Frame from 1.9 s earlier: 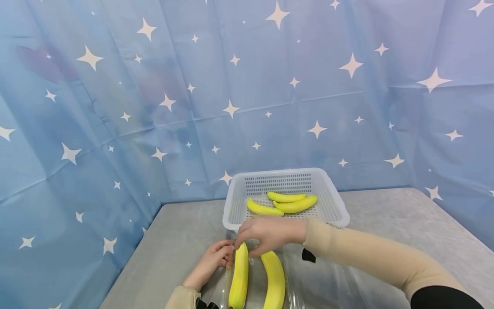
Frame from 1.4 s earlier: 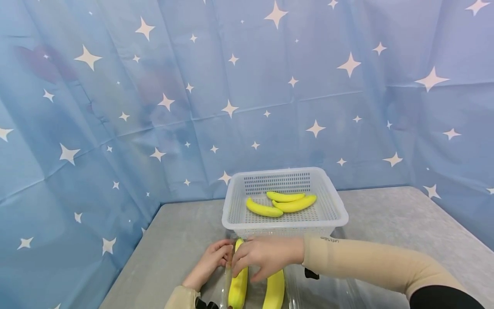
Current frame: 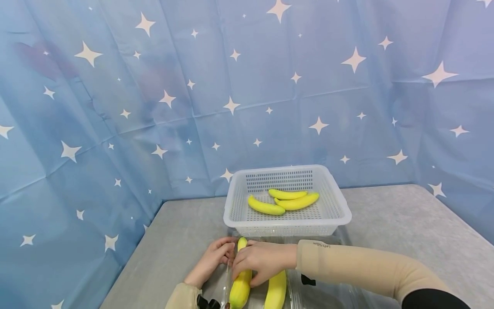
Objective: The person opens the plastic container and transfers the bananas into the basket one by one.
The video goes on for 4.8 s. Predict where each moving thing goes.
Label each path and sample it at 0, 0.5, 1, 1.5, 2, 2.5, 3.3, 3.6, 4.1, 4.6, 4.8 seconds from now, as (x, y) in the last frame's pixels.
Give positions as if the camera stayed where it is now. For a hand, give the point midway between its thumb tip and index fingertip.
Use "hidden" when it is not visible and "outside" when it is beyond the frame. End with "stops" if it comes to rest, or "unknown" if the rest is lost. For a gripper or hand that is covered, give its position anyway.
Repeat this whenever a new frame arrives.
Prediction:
yellow banana: (242, 278) (246, 278) (247, 279) (250, 279) (250, 278) (250, 276) (250, 274) (249, 273) (247, 271) (247, 269) (246, 267)
right hand: (247, 283) (250, 283) (251, 282) (254, 283) (255, 281) (256, 278) (256, 276) (256, 275) (253, 274) (253, 271) (253, 269)

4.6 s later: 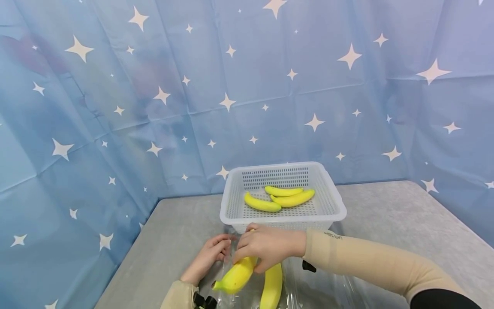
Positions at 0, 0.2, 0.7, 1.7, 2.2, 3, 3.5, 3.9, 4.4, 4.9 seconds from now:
yellow banana: (243, 266) (243, 264) (242, 267) (242, 248) (244, 238) (251, 227) (259, 218) (265, 213) (270, 208) (275, 206)
right hand: (250, 268) (249, 266) (247, 269) (248, 250) (250, 241) (258, 229) (265, 221) (271, 216) (277, 211) (281, 208)

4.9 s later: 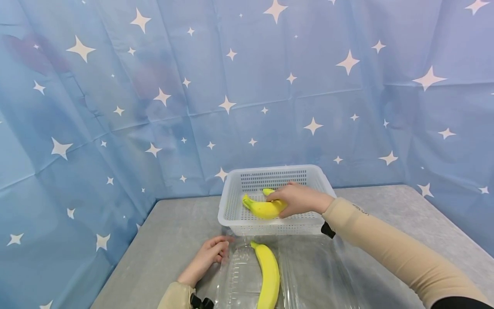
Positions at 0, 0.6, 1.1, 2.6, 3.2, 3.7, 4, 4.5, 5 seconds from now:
yellow banana: (273, 208) (278, 209) (282, 210) (289, 218) (291, 220) (292, 222) stops
right hand: (279, 210) (283, 211) (287, 212) (295, 218) (296, 220) (297, 222) (296, 219) (292, 202) (282, 231)

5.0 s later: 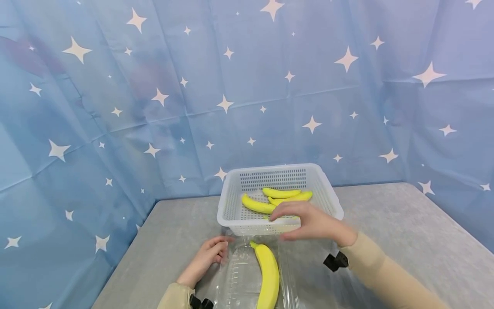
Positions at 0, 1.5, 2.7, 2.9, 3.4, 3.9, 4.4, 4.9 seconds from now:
right hand: (280, 231) (271, 287) (271, 297) (270, 297) (272, 298) (269, 298) (268, 299) (273, 290)

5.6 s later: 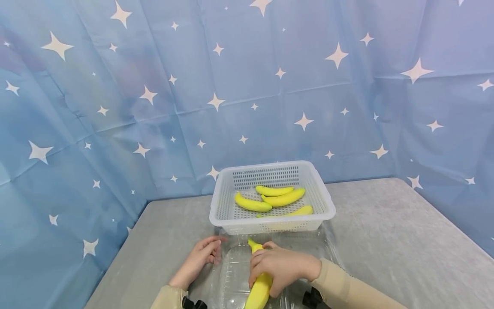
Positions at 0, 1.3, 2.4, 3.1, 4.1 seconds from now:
right hand: (267, 290) (261, 293) (259, 298) (261, 295) (264, 288)

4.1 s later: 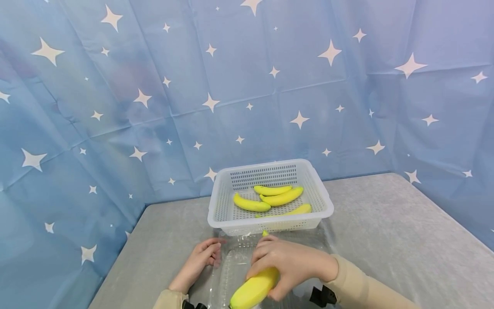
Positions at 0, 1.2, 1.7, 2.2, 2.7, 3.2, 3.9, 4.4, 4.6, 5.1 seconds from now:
yellow banana: (266, 276) (269, 271) (271, 266) (272, 262) (274, 257) (276, 252) (278, 246) (281, 241) (281, 240) (282, 236)
right hand: (263, 288) (266, 281) (269, 276) (270, 270) (271, 266) (273, 259) (276, 253) (280, 246) (280, 246) (281, 240)

